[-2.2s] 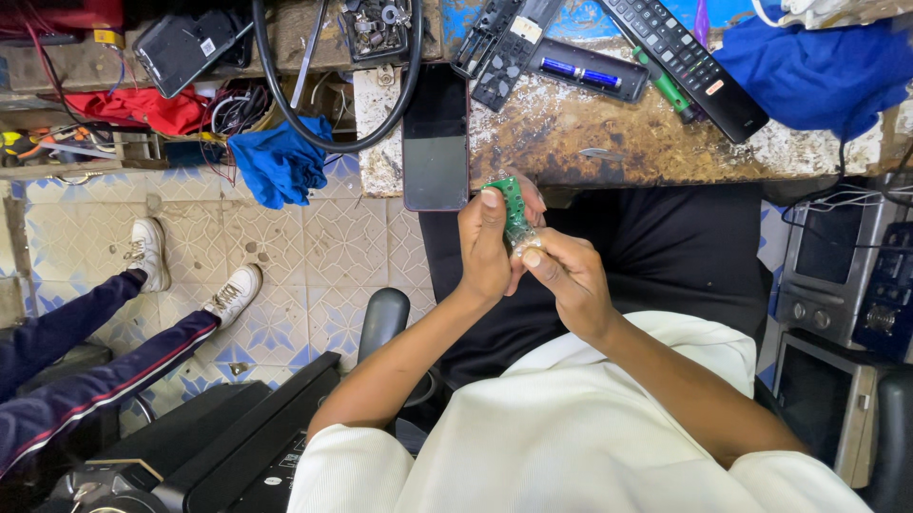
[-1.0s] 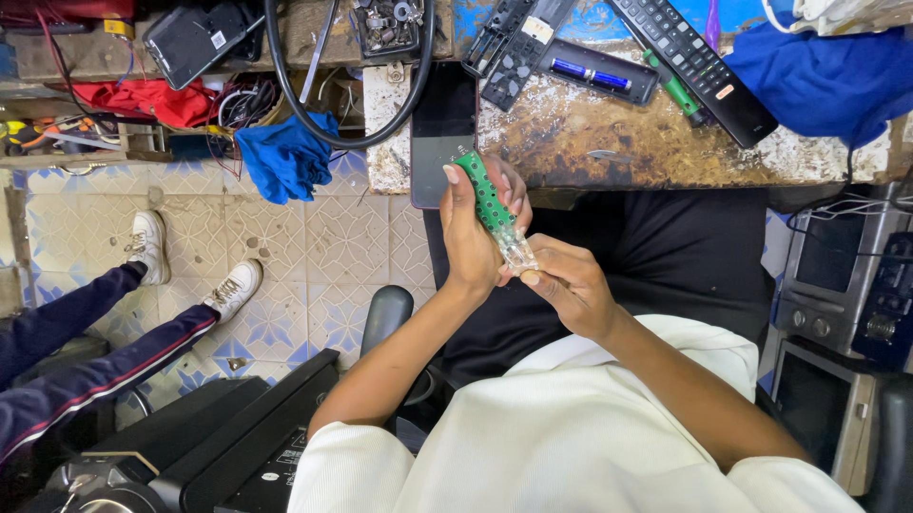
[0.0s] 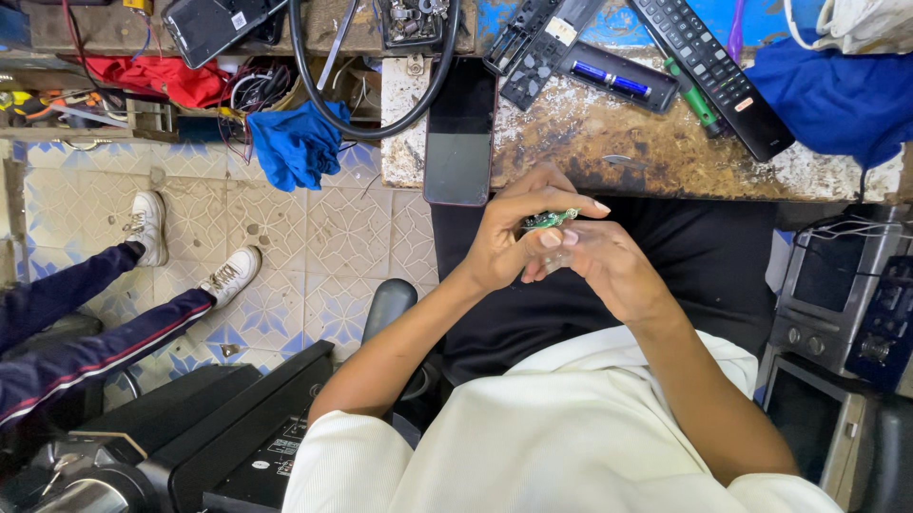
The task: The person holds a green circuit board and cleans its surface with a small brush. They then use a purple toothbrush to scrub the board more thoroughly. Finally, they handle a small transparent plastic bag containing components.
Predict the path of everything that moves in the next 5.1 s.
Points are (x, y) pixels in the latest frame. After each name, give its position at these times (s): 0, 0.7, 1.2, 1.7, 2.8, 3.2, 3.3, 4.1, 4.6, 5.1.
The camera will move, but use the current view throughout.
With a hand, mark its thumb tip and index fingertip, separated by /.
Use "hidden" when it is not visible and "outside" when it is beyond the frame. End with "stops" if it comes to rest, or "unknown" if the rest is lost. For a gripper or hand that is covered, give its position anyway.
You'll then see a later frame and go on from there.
green circuit board: (546, 221) (519, 199) (496, 185) (510, 185) (514, 180) (535, 182) (534, 180) (520, 186) (531, 188) (536, 186)
clear plastic button sheet: (555, 256) (532, 245) (523, 276) (550, 243) (571, 220) (586, 208) (585, 201) (570, 108) (556, 117) (556, 117)
purple toothbrush: (738, 31) (738, 31) (738, 31) (738, 31) (738, 31) (738, 31) (738, 31) (738, 31) outside outside
left hand: (557, 238)/(596, 205) (490, 171)/(572, 181) (460, 152)/(540, 164) (478, 151)/(557, 166) (479, 139)/(555, 148) (578, 195)/(578, 185) (576, 194)/(572, 187) (535, 158)/(550, 154) (498, 142)/(571, 150) (506, 141)/(580, 148)
right hand: (561, 237)/(534, 248) (534, 257)/(520, 271) (525, 284)/(502, 288) (551, 262)/(519, 258) (576, 239)/(549, 225) (592, 222)/(579, 209) (593, 221)/(582, 210) (585, 90)/(602, 86) (737, 20)/outside outside

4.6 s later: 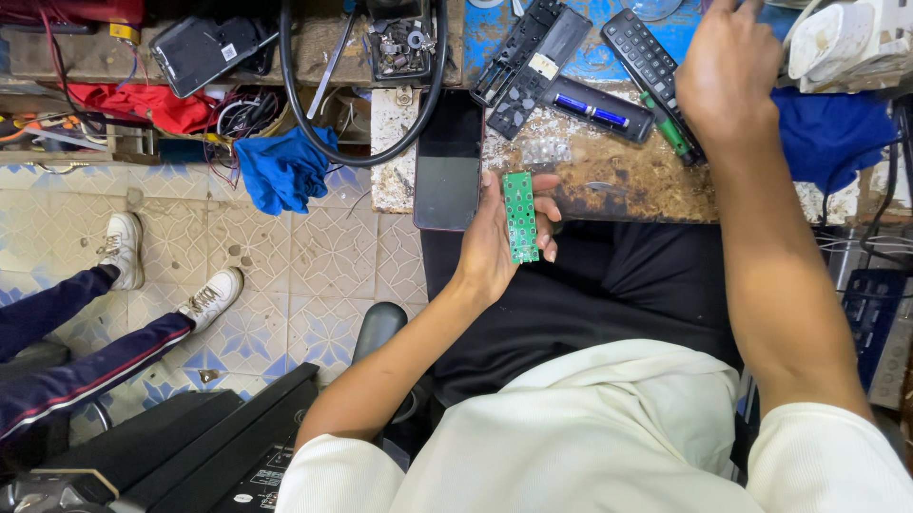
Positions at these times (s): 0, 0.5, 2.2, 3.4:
green circuit board: (521, 217) (525, 215) (547, 259) (572, 292)
purple toothbrush: (705, 6) (727, 7) (578, 213) (605, 257)
clear plastic bottle: (653, 7) hidden hidden (742, 218)
left hand: (488, 173)/(558, 180) (496, 172)/(567, 179) (575, 253)/(584, 247) (606, 292)/(600, 289)
right hand: (706, 58)/(723, 13) (719, 11)/(727, 10) unknown

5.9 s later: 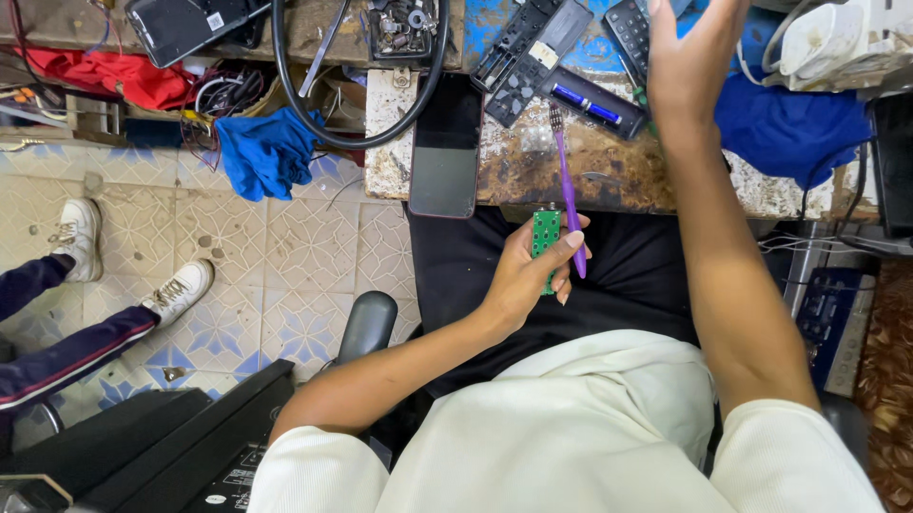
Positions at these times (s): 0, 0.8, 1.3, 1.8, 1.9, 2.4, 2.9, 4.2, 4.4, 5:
green circuit board: (545, 245) (534, 240) (544, 230) (568, 198) (567, 195) (560, 194) stops
purple toothbrush: (568, 192) (653, 171) (597, 193) (611, 138) (611, 135) (606, 217) (606, 216) (609, 206) (609, 194) (609, 191)
left hand: (578, 233)/(589, 222) (532, 210)/(567, 192) (546, 218)/(553, 209) (549, 216)/(569, 202) (542, 213)/(562, 203) (536, 211)/(552, 197) stops

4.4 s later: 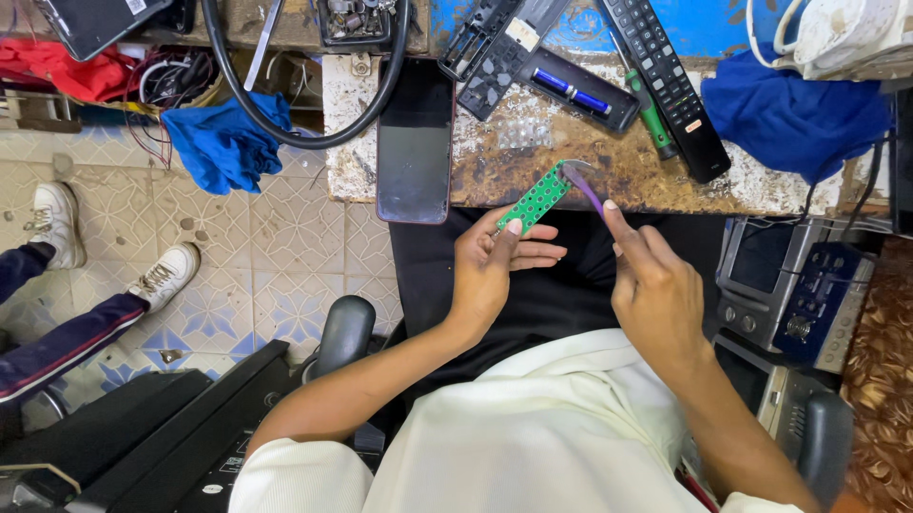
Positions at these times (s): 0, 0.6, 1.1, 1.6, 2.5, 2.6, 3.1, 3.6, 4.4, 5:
purple toothbrush: (593, 198) (594, 195) (571, 219) (557, 221) (578, 200) (570, 214) (541, 238) (559, 217) (582, 189) (568, 206)
left hand: (515, 222)/(531, 203) (516, 223)/(532, 203) (516, 223)/(532, 202) (507, 216)/(532, 202) (480, 202)/(536, 206) (480, 202)/(533, 204) (494, 208)/(527, 199) stops
right hand: (620, 246)/(603, 206) (615, 247)/(600, 206) (610, 265)/(588, 225) (596, 271)/(573, 231) (601, 258)/(580, 219) (604, 264)/(583, 224) (584, 278)/(558, 243) (596, 261)/(572, 224) (605, 247)/(583, 210) (601, 253)/(577, 216)

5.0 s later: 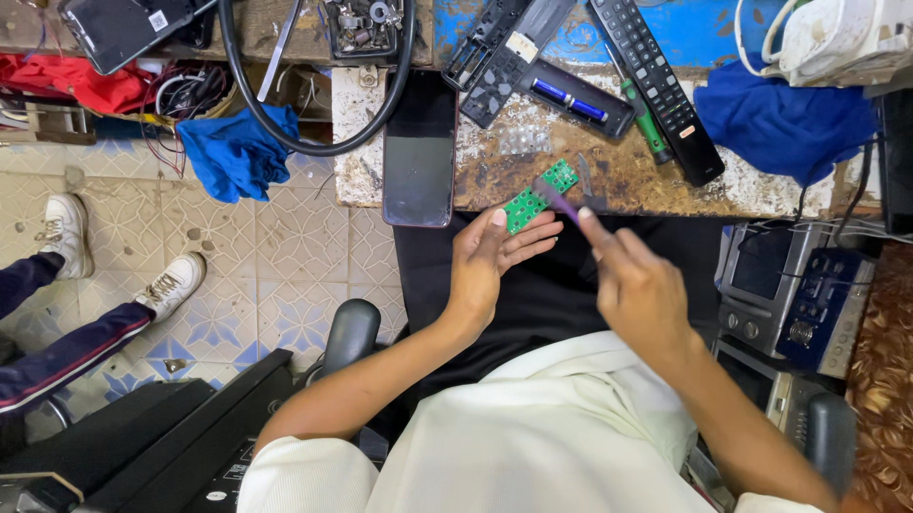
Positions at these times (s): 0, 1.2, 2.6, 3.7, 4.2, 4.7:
green circuit board: (539, 197) (555, 236) (502, 202) stops
purple toothbrush: (568, 209) (623, 187) (622, 111) stops
thin metal blade: (585, 174) (585, 174) (578, 215) (545, 221) stops
left hand: (502, 215)/(529, 199) (510, 231)/(545, 237) (514, 201)/(535, 232) stops
right hand: (600, 255)/(577, 219) (602, 228)/(590, 224) (587, 221)/(587, 218) (555, 220)/(547, 212) stops

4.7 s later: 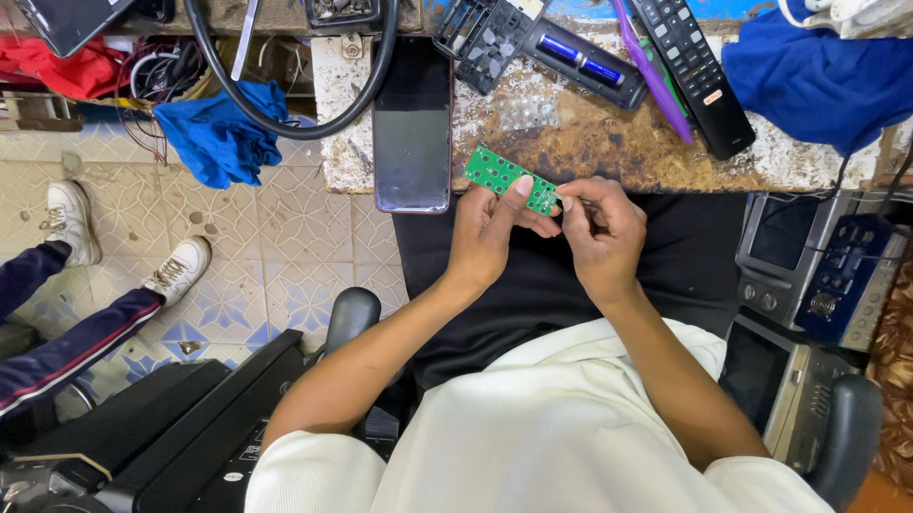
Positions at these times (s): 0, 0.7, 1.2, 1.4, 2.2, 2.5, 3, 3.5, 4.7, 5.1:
left hand: (525, 183)/(546, 208) (526, 185)/(546, 207) (525, 186)/(549, 211) (527, 184)/(549, 208) (520, 180)/(533, 204) (519, 182)/(530, 201) stops

